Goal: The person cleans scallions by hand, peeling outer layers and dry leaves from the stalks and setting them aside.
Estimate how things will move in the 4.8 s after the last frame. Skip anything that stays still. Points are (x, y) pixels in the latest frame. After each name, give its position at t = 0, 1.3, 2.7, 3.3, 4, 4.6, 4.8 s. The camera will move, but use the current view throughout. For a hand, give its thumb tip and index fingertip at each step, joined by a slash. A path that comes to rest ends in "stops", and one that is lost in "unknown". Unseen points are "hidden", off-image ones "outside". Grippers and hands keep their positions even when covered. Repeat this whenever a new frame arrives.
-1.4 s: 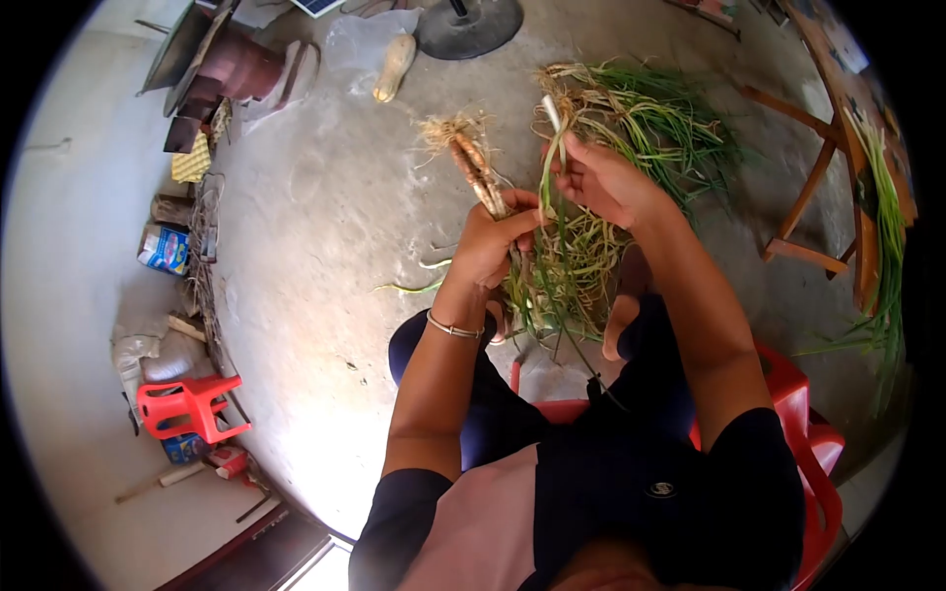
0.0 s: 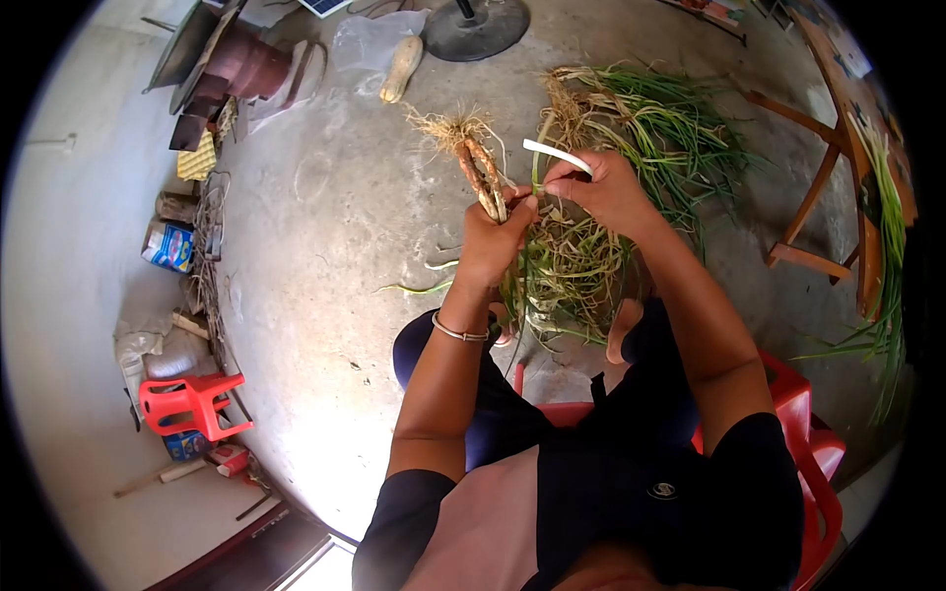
bunch of unpeeled scallions with roots: (480, 174) (462, 188) (474, 184) (485, 182) (494, 184) stops
bunch of peeled white scallions: (562, 155) (660, 103) (632, 106) (556, 192) (545, 206) (543, 220) (535, 207)
single scallion: (535, 185) (535, 188) (540, 199) (534, 210) (535, 219) hidden hidden
left hand: (533, 203)/(535, 194) (514, 227)/(520, 223) (528, 219)/(528, 223) (528, 217)/(526, 222) (540, 227)/(540, 226) (537, 237)/(541, 231) (538, 232)/(538, 234)
right hand: (554, 186)/(552, 182) (649, 125)/(645, 104) (623, 136)/(619, 123) (558, 211)/(554, 196) (558, 215)/(551, 202) (555, 225)/(548, 214) (559, 198)/(555, 190)

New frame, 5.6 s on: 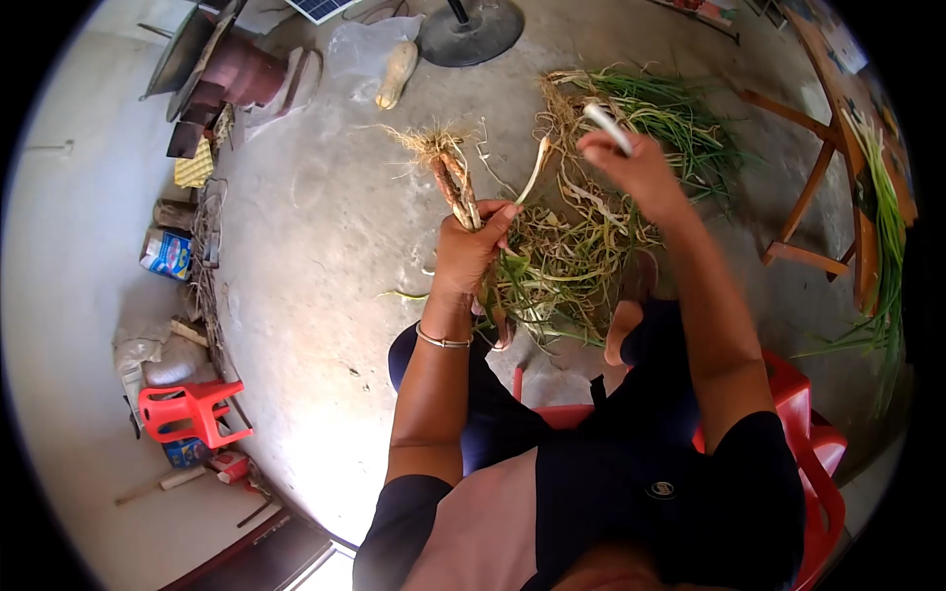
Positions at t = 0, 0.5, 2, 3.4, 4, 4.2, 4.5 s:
bunch of unpeeled scallions with roots: (455, 189) (485, 186) (453, 186) (509, 178) (466, 184) (437, 190) (518, 190)
bunch of peeled white scallions: (610, 129) (571, 150) (559, 169) (548, 162) (654, 114) (622, 122) (580, 130)
single scallion: hidden hidden hidden hidden (630, 201) (604, 205) (568, 209)
left hand: (512, 209)/(516, 210) (531, 215)/(529, 217) (507, 207)/(518, 213) (543, 209)/(544, 200) (481, 211)/(486, 214) (490, 206)/(492, 202) (560, 232)/(560, 224)
right hand: (595, 150)/(589, 135) (551, 176)/(547, 177) (577, 177)/(570, 168) (532, 189)/(539, 186) (635, 129)/(636, 135) (607, 138)/(611, 144) (562, 148)/(563, 152)

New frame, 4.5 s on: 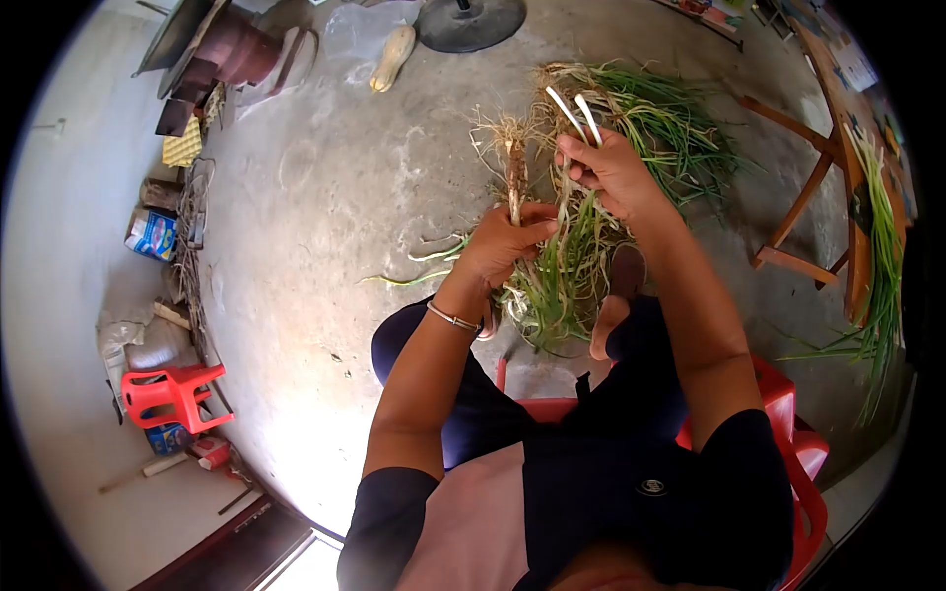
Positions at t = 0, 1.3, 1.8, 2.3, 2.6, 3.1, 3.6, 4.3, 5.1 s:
bunch of unpeeled scallions with roots: (514, 177) (485, 170) (483, 170) (486, 179) (497, 181) (484, 171) (458, 185) (456, 181) (443, 178)
bunch of peeled white scallions: (582, 121) (552, 161) (560, 158) (610, 122) (589, 130) (578, 143) (647, 105) (572, 149) (604, 111)
single scallion: (565, 199) (537, 198) (533, 191) (543, 183) (546, 185) (532, 183) (529, 188) (505, 188) (499, 171)
left hand: (555, 223)/(556, 215) (530, 207)/(528, 205) (532, 212)/(530, 204) (525, 229)/(525, 219) (532, 236)/(528, 226) (524, 200)/(528, 211) (496, 219)/(500, 230) (486, 217)/(488, 230) (485, 205)/(492, 216)
right hand: (563, 138)/(563, 142) (535, 187)/(540, 187) (550, 190)/(555, 183) (595, 135)/(595, 116) (570, 156)/(567, 124) (556, 160)/(554, 150) (621, 117)/(623, 111) (575, 160)/(561, 130) (596, 136)/(585, 133)

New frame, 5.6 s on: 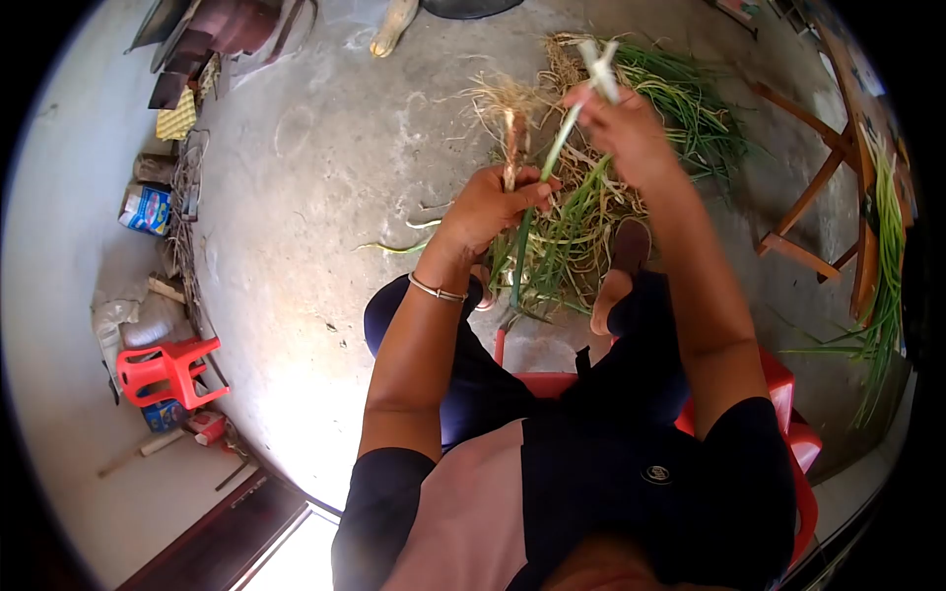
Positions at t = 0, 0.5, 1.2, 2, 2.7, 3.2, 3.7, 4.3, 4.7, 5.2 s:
bunch of unpeeled scallions with roots: (511, 148) (510, 163) (385, 154) (508, 130) (378, 118) (377, 135) (519, 140) (486, 131) (502, 139) (508, 140)
bunch of peeled white scallions: (602, 75) (761, 101) (784, 132) (543, 114) (635, 72) (677, 62) (625, 62) (568, 103) (638, 67) (609, 86)
single scallion: (557, 145) (649, 140) (649, 139) hidden hidden hidden hidden hidden hidden hidden
single scallion: hidden hidden hidden hidden (595, 165) (636, 145) (577, 142) (537, 145) (569, 145) (567, 158)
left hand: (548, 189)/(553, 188) (538, 214)/(545, 216) (435, 188)/(443, 176) (554, 191)/(545, 142) (395, 135)/(402, 129) (408, 138)/(413, 130) (551, 186)/(553, 175) (526, 164)/(515, 155) (533, 178)/(527, 167) (535, 190)/(532, 175)
right hand: (582, 94)/(569, 101) (777, 92)/(761, 77) (805, 121)/(796, 101) (520, 141)/(521, 129) (617, 93)/(610, 100) (660, 77)/(646, 81) (613, 74)/(601, 86) (554, 146)/(559, 130) (618, 95)/(620, 86) (587, 118)/(586, 102)

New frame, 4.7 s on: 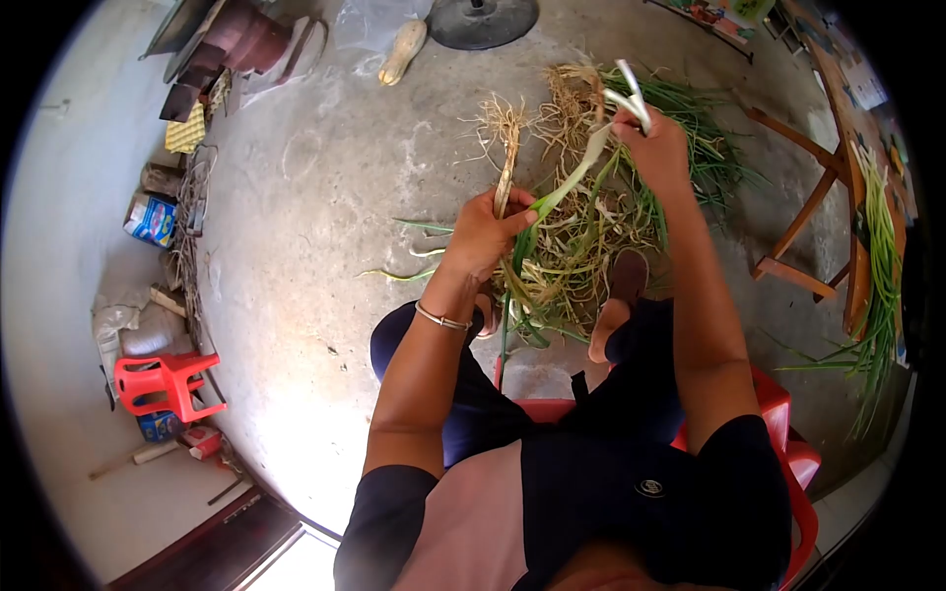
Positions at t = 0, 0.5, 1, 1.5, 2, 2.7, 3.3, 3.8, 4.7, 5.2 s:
bunch of unpeeled scallions with roots: (507, 174) (513, 176) (523, 194) (508, 198) (443, 161) (487, 167) (513, 178) (529, 188) (511, 178) (517, 187)
bunch of peeled white scallions: (636, 103) (608, 124) (636, 101) (670, 100) (573, 156) (536, 190) (640, 105) (604, 132) (641, 111) (605, 152)
single scallion: (569, 180) (567, 193) (569, 182) (565, 191) (476, 154) (508, 206) (551, 160) (566, 180) (567, 171) (563, 183)
left hand: (536, 212)/(530, 202) (537, 224)/(534, 209) (546, 226)/(541, 213) (527, 231)/(526, 221) (479, 176)/(489, 177) (510, 176)/(511, 186) (541, 207)/(552, 204) (549, 219)/(562, 220) (538, 204)/(538, 207) (543, 212)/(540, 213)
right hand: (617, 132)/(618, 123) (587, 155)/(586, 139) (612, 128)/(616, 125) (650, 113)/(658, 116) (571, 182)/(572, 176) (531, 224)/(528, 209) (615, 125)/(613, 115) (579, 168)/(586, 123) (622, 131)/(622, 120) (597, 173)/(588, 146)

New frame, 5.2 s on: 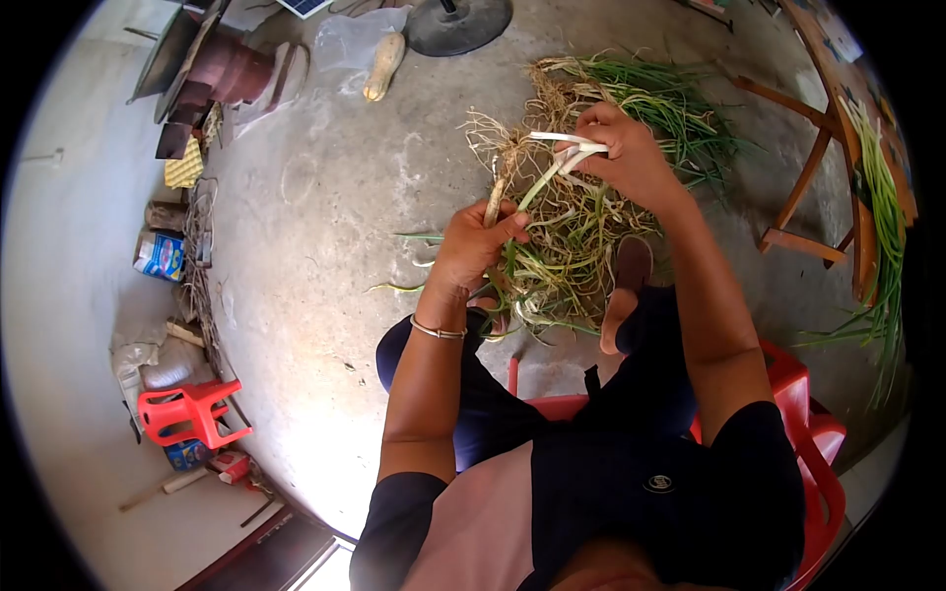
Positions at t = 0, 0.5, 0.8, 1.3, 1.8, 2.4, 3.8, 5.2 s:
bunch of unpeeled scallions with roots: (497, 192) (498, 189) (479, 193) (498, 200) (483, 197) (498, 192) (492, 185) (444, 184)
bunch of peeled white scallions: (579, 145) (590, 110) (598, 113) (549, 153) (590, 117) (561, 135) (548, 135) (608, 107)
single scallion: (541, 182) (538, 185) (514, 194) (535, 200) (516, 183) (524, 184) (527, 179) (483, 175)
left hand: (524, 214)/(523, 215) (523, 208)/(526, 218) (504, 211)/(508, 220) (530, 219)/(525, 218) (514, 210)/(511, 214) (523, 208)/(527, 211) (514, 204)/(521, 218) (471, 200)/(481, 211)
right hand: (574, 168)/(561, 141) (571, 138)/(567, 132) (594, 139)/(591, 133) (543, 180)/(552, 163) (586, 148)/(590, 150) (535, 167)/(541, 170) (556, 146)/(558, 135) (593, 128)/(579, 128)

